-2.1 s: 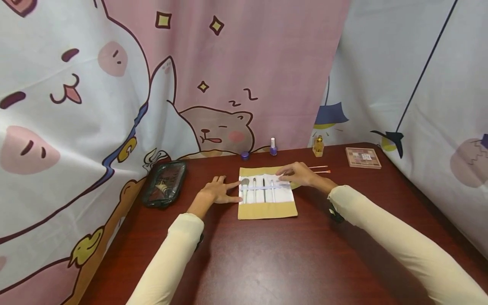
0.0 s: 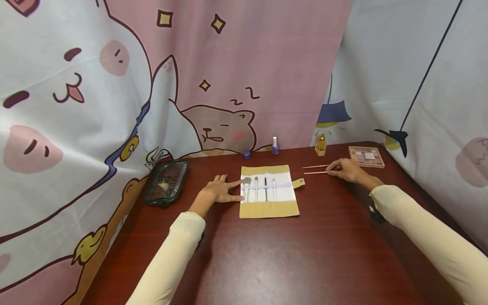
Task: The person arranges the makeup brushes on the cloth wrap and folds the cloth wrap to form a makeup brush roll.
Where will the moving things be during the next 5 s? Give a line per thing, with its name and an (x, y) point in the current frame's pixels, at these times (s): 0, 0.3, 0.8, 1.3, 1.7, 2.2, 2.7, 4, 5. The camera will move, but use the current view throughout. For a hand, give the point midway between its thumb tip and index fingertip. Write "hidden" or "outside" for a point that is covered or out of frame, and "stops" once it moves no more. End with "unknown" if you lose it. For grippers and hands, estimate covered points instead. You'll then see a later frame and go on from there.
pink makeup brush with orange bristles: (317, 173) (318, 172) (314, 172) (305, 163) (294, 167) (284, 171) (282, 173) (282, 191) (282, 191)
right hand: (333, 172) (334, 172) (329, 166) (315, 151) (299, 154) (289, 159) (285, 163) (287, 181) (288, 180)

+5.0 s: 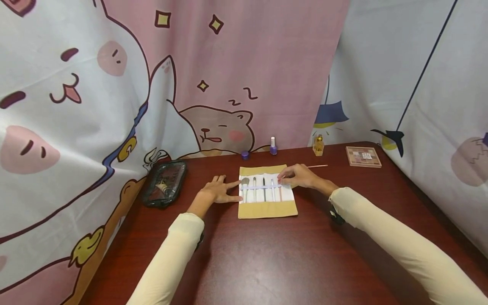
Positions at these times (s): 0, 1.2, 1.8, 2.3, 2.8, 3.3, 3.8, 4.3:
slim pink makeup brush: (316, 166) (316, 166) (313, 167) (313, 171) (312, 170) (308, 168) (294, 169) (284, 171)
right hand: (286, 180) (321, 160) (328, 168) (329, 170) (324, 166) (315, 154) (299, 156) (290, 159)

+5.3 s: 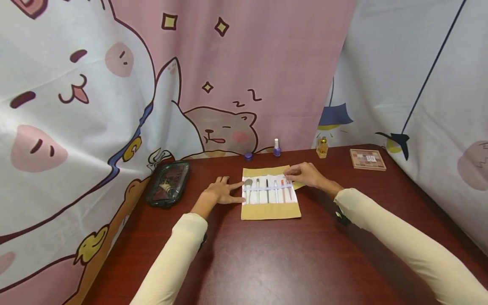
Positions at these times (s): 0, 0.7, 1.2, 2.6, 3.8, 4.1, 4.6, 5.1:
yellow cloth brush wrap: (270, 193) (270, 193) (270, 194) (272, 191) (274, 192) (277, 198) stops
right hand: (291, 176) (292, 185) (293, 187) (292, 212) (304, 205) (305, 198) (304, 197) (303, 205)

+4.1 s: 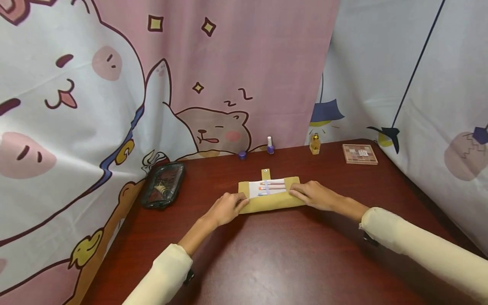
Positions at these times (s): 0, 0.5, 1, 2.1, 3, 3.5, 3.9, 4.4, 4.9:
left hand: (253, 204) (257, 197) (261, 208) (256, 191) (269, 185) (272, 184) (274, 184) (274, 191) (275, 191)
right hand: (297, 195) (297, 194) (295, 201) (294, 190) (277, 191) stops

